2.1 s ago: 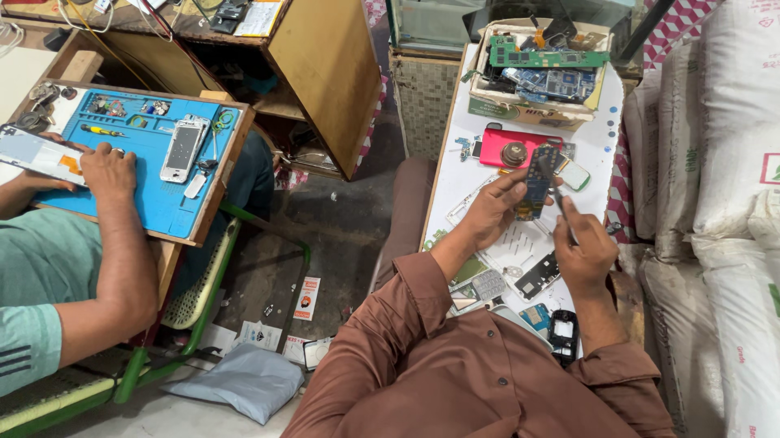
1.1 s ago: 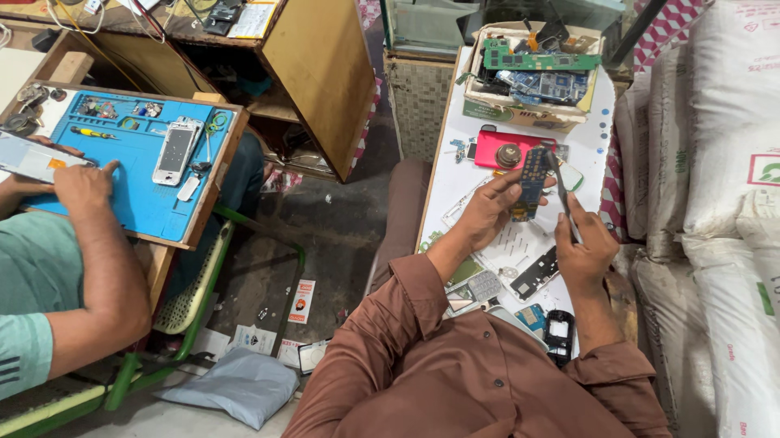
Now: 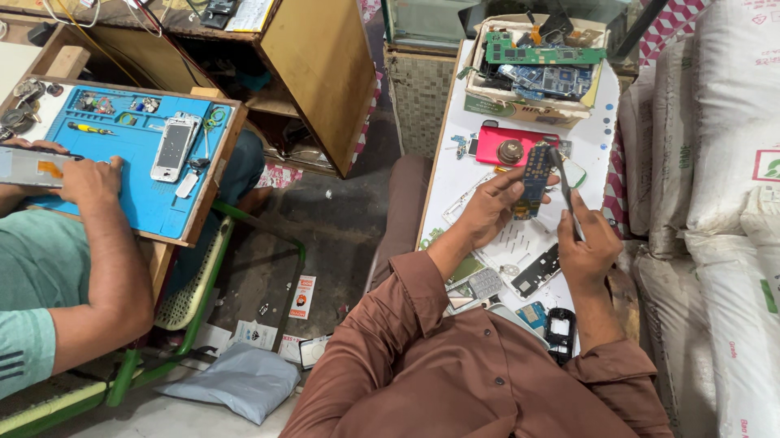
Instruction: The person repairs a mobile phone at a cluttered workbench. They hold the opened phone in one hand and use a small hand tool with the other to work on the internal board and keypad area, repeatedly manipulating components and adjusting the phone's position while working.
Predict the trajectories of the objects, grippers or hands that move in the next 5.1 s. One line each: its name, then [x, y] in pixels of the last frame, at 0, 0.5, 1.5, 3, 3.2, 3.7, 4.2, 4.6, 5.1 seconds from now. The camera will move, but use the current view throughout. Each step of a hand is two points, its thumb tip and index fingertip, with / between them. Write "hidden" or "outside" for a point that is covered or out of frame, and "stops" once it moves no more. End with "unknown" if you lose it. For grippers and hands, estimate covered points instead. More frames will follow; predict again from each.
dark blue phone circuit board: [535, 180] [533, 181] [539, 190] [528, 194] [530, 190] [535, 190] [532, 193] stops
black cleaning brush: [567, 195] [558, 202] [557, 217] [564, 209] [573, 202] [579, 198] [582, 198] [582, 196] [587, 193]
left hand: [519, 184]/[539, 168] [520, 187]/[540, 169] [525, 197]/[543, 179] [522, 202]/[536, 184] stops
right hand: [565, 212]/[573, 190] [558, 217]/[564, 197] [553, 225]/[557, 208] [566, 227]/[576, 210] [575, 222]/[586, 205] [581, 220]/[589, 202] [594, 222]/[595, 203] [594, 220]/[598, 200] [596, 218]/[601, 199]

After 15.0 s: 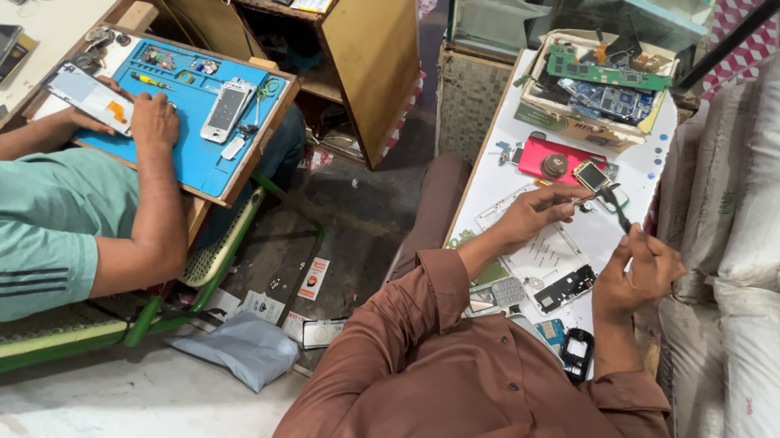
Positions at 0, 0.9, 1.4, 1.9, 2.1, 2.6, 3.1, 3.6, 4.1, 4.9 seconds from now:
dark blue phone circuit board: [570, 201] [575, 196] [577, 193] [573, 186] [572, 185] [574, 185] [578, 187] [576, 186] [578, 189] [575, 196]
black cleaning brush: [622, 218] [602, 208] [617, 204] [593, 205] [602, 204] [600, 211] [618, 209] [606, 211] [585, 219] [585, 225]
left hand: [571, 211]/[585, 195] [580, 212]/[580, 172] [572, 199]/[586, 177] [562, 182]/[577, 170] [561, 180]/[576, 170] [565, 180]/[580, 168] [567, 183]/[583, 173] [560, 179]/[579, 185] [566, 184]/[581, 193] [563, 196]/[576, 197]
right hand: [629, 237]/[632, 228] [616, 233]/[609, 236] [626, 231]/[617, 236] [605, 229]/[608, 226] [614, 238]/[617, 227] [610, 234]/[616, 234] [624, 231]/[636, 231] [612, 238]/[620, 234] [604, 236]/[612, 235] [595, 234]/[605, 231]

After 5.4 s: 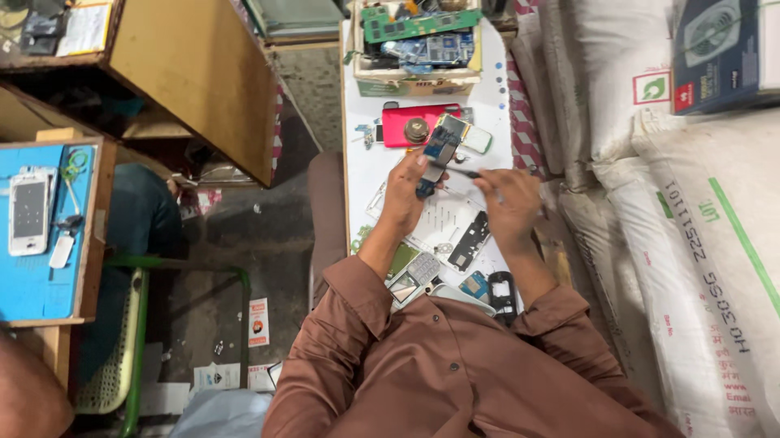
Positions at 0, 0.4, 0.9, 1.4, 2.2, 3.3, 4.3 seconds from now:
dark blue phone circuit board: [438, 157] [439, 154] [438, 155] [436, 155] [435, 140] [439, 153] [442, 161]
black cleaning brush: [463, 173] [463, 180] [458, 181] [474, 164] [465, 154] [472, 165] [471, 166]
left hand: [421, 156]/[439, 150] [422, 157]/[438, 148] [422, 157]/[439, 146] [422, 154]/[440, 145] [424, 137]/[440, 128] [423, 147]/[451, 159] [427, 155]/[450, 152]

